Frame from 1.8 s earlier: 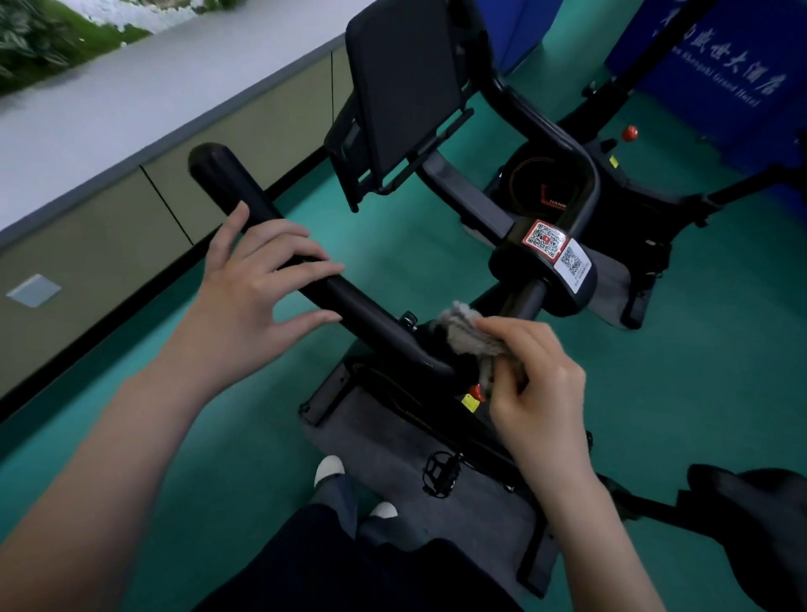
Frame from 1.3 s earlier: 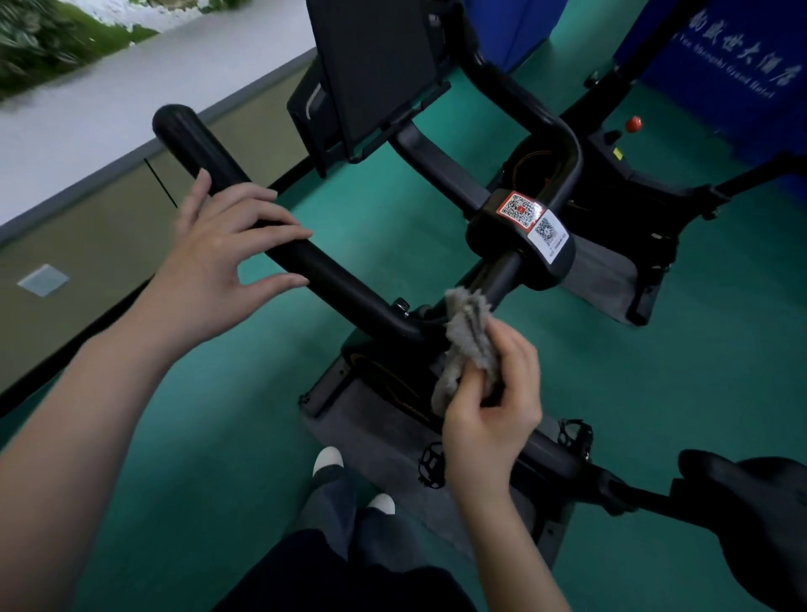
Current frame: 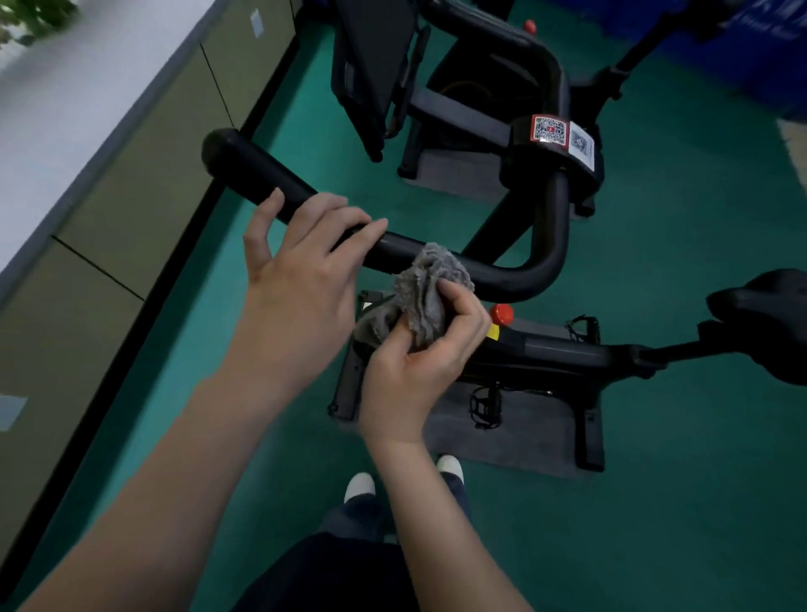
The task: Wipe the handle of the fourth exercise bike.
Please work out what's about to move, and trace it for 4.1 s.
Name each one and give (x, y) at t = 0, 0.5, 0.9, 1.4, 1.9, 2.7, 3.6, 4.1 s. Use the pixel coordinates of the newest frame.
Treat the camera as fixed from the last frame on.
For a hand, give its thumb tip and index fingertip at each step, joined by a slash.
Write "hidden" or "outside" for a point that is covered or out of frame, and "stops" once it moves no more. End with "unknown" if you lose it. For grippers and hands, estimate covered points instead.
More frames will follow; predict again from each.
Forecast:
gray cleaning cloth: (420, 293) (421, 284) (431, 360) (390, 316) (450, 327) (529, 326) (625, 197) (559, 169)
left hand: (348, 257)/(371, 223) (351, 263)/(372, 226) (357, 265)/(375, 227) (359, 263)/(376, 224) (370, 258)/(375, 222) (511, 290)/(485, 256) (541, 283)/(490, 254) (542, 282)/(492, 252)
right hand: (417, 318)/(438, 284) (426, 314)/(441, 275) (430, 359)/(443, 335) (393, 299)/(395, 286) (452, 323)/(463, 308) (520, 316)/(515, 289) (634, 203)/(633, 176) (584, 172)/(550, 156)

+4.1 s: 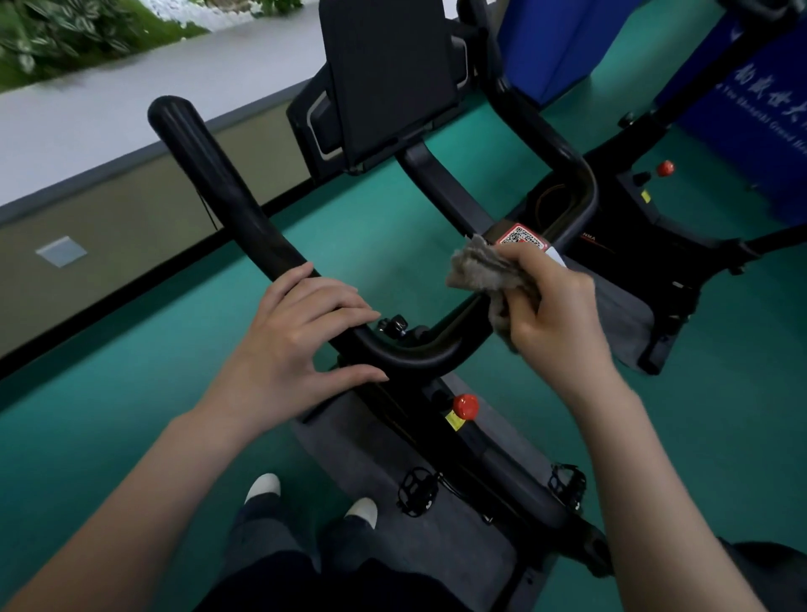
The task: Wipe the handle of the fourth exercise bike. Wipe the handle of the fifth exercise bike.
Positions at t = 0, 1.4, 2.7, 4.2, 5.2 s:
gray cleaning cloth: (488, 278) (377, 313) (348, 327) (87, 511) hidden
left hand: (390, 369)/(379, 318) (318, 331)/(318, 257) (294, 321)/(306, 257) outside unknown
right hand: (515, 294)/(481, 260) (383, 317)/(369, 286) (374, 338)/(372, 317) (114, 495)/(46, 491) unknown

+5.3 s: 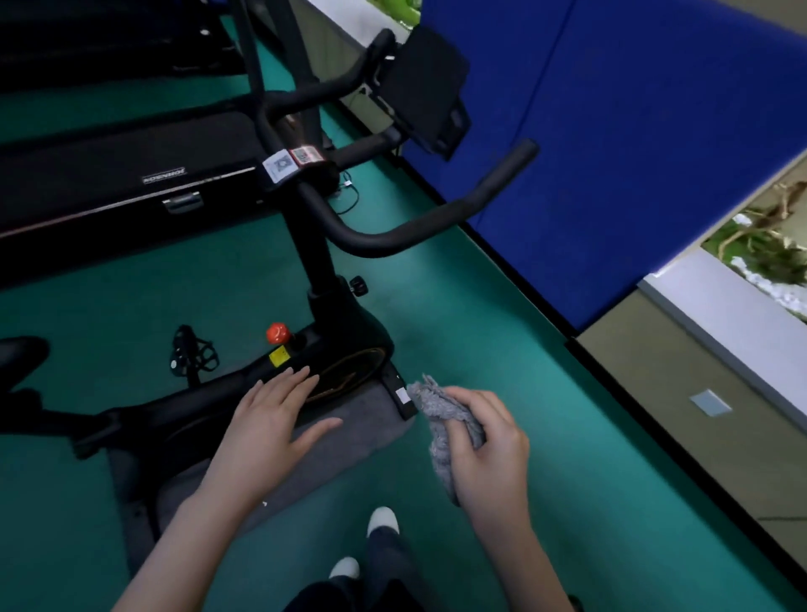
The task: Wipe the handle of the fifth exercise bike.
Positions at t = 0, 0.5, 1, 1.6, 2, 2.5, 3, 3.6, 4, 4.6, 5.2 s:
gray cleaning cloth: (444, 420) (387, 331) (350, 285) (311, 198) (317, 194) (318, 203) (327, 213) (358, 219) (341, 207) (297, 261) (299, 235)
left hand: (340, 421)/(317, 373) (315, 353)/(281, 312) (289, 294)/(267, 258) (267, 196)/(274, 151) (293, 198)/(300, 153) (300, 210)/(314, 168) (304, 205)/(312, 181) (302, 199)/(312, 168) (302, 200)/(312, 169) (289, 214)/(311, 164) (285, 207)/(311, 164)
right hand: (453, 420)/(435, 396) (394, 330)/(376, 309) (361, 291)/(340, 263) (318, 201)/(315, 180) (324, 203)/(320, 182) (330, 217)/(322, 191) (338, 220)/(330, 198) (351, 212)/(342, 208) (338, 197)/(331, 194) (298, 262)/(301, 250) (306, 234)/(308, 219)

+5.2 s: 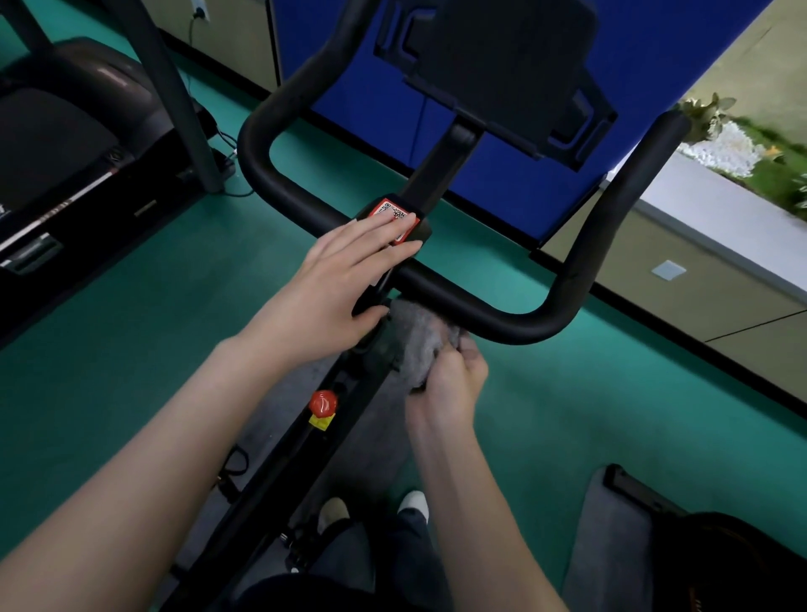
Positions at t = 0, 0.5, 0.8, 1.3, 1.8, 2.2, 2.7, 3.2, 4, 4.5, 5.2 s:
gray cleaning cloth: (422, 338) (474, 371) (520, 374) (546, 325) (515, 301) (532, 299) (573, 241) (590, 270) (542, 352) (561, 341) (609, 286)
left hand: (386, 307)/(416, 236) (455, 327)/(463, 276) (473, 319)/(461, 286) (476, 320)/(464, 288) (475, 321)/(464, 287) (473, 323)/(461, 289) (496, 326)/(469, 289) (550, 340)/(530, 310) (553, 342)/(545, 306) (540, 338)/(534, 307) (578, 309)/(554, 288)
right hand: (424, 329)/(429, 313) (475, 362)/(482, 342) (531, 361)/(529, 352) (569, 347)/(558, 309) (529, 285)/(496, 280) (543, 279)/(512, 280) (609, 256)/(574, 229) (620, 300)/(604, 253) (549, 334)/(559, 319) (574, 334)/(581, 318) (618, 303)/(621, 253)

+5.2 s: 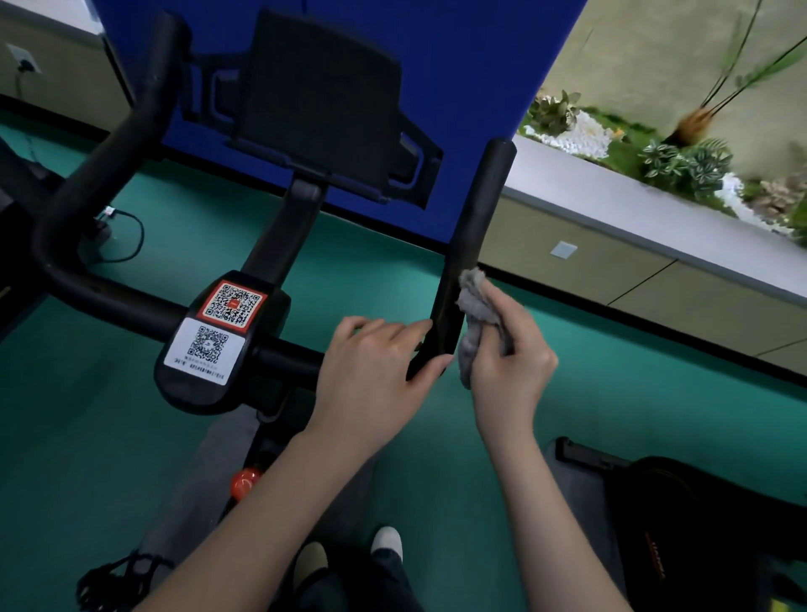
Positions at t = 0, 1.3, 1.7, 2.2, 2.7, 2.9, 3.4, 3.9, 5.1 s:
gray cleaning cloth: (478, 318) (430, 277) (435, 263) (447, 269) (478, 334) (474, 316) (476, 305) (498, 259) (493, 238)
left hand: (450, 353)/(428, 331) (449, 362)/(431, 350) (451, 359)/(433, 346) (481, 306)/(444, 289) (468, 302)/(451, 277) (465, 303)/(448, 277) (484, 281)/(465, 251) (474, 284)/(455, 255) (473, 272)/(455, 242)
right hand: (490, 333)/(480, 285) (435, 269)/(417, 278) (445, 255)/(426, 258) (475, 262)/(445, 253) (478, 326)/(488, 307) (474, 307)/(474, 292) (474, 294)/(470, 285) (496, 258)/(500, 238) (497, 251)/(500, 216)

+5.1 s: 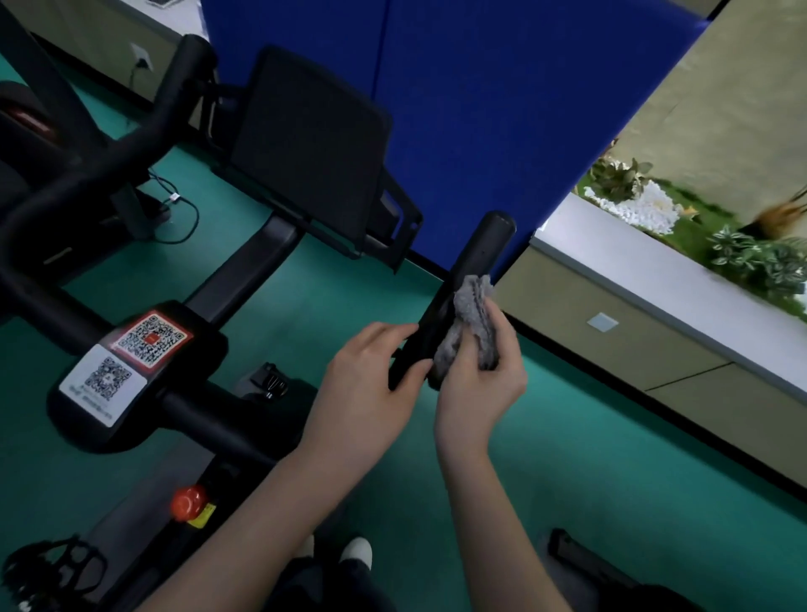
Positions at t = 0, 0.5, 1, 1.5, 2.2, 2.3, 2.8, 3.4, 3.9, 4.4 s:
gray cleaning cloth: (468, 321) (471, 287) (464, 259) (424, 306) (454, 246) (454, 239) (492, 205) (507, 208) (482, 305) (500, 373)
left hand: (429, 356)/(421, 317) (450, 338)/(440, 295) (448, 337)/(437, 295) (442, 342)/(425, 313) (444, 337)/(429, 309) (449, 326)/(426, 290) (451, 309)/(446, 283) (453, 313)/(447, 285) stops
right hand: (471, 335)/(481, 298) (492, 306)/(478, 270) (489, 261)/(465, 247) (434, 291)/(413, 291) (447, 238)/(435, 248) (445, 236)/(437, 248) (475, 200)/(462, 208) (520, 210)/(502, 182) (485, 280)/(475, 268) (507, 369)/(507, 349)

